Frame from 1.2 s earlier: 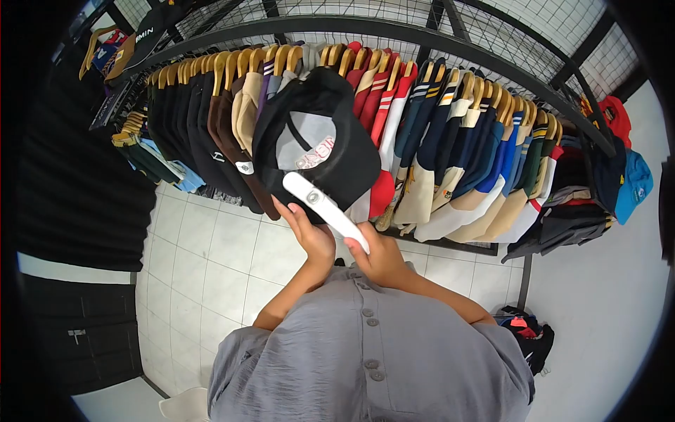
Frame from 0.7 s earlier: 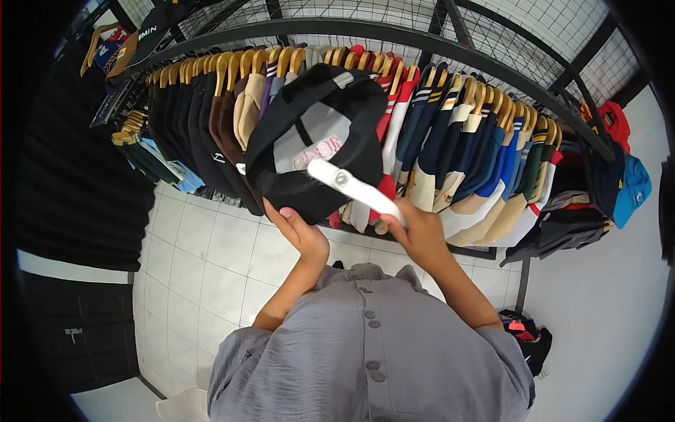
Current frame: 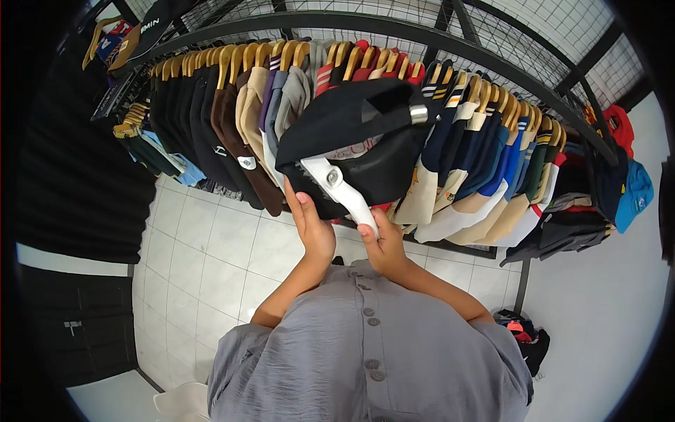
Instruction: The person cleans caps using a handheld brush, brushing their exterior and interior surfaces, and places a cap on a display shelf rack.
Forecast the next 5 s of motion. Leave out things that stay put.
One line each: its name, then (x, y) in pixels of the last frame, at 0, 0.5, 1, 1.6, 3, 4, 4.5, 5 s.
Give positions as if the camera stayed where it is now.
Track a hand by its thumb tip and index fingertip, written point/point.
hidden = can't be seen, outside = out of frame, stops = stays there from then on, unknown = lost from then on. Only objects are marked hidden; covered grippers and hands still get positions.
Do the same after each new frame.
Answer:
black cap with red 1849 logo: (353, 146) (334, 145) (310, 144) (324, 152) (352, 173) (339, 217) (289, 242) (156, 240)
white handheld brush: (342, 191) (330, 208) (367, 189) (380, 178) (455, 214) (529, 52) (530, 61) (530, 61)
left hand: (296, 194)/(288, 171) (283, 180)/(290, 166) (274, 181)/(279, 164) (288, 185)/(284, 167) (294, 177)/(297, 162) (363, 235)/(392, 237) (324, 247)/(348, 238) (197, 250)/(195, 224)
right hand: (356, 229)/(362, 221) (356, 237)/(364, 228) (383, 224)/(397, 221) (393, 215)/(405, 209) (501, 214)/(489, 225) (533, 63)/(532, 51) (485, 142)/(482, 103) (199, 291)/(162, 279)

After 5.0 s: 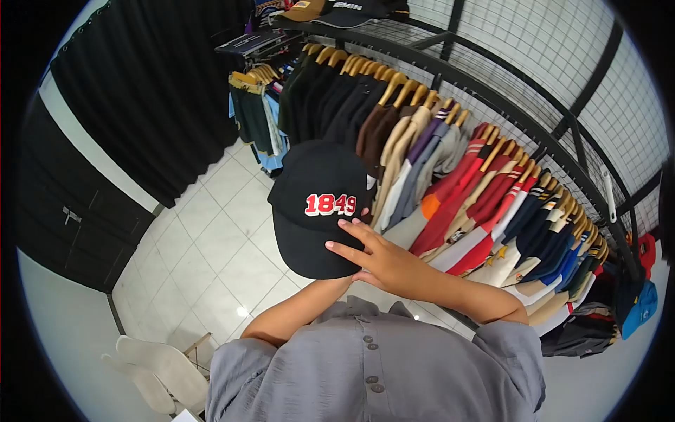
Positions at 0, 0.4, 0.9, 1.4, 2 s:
black cap with red 1849 logo: (319, 206) (238, 224) (233, 160) (201, 129) (216, 107)
left hand: (355, 238)/(357, 213) (253, 221)/(266, 204) (239, 180)/(239, 170) (209, 184)/(211, 165) (223, 115)/(237, 117)
right hand: (356, 279)/(331, 249) (279, 235)/(248, 227) (262, 136)/(257, 127) (218, 114)/(219, 112) (219, 130)/(215, 113)

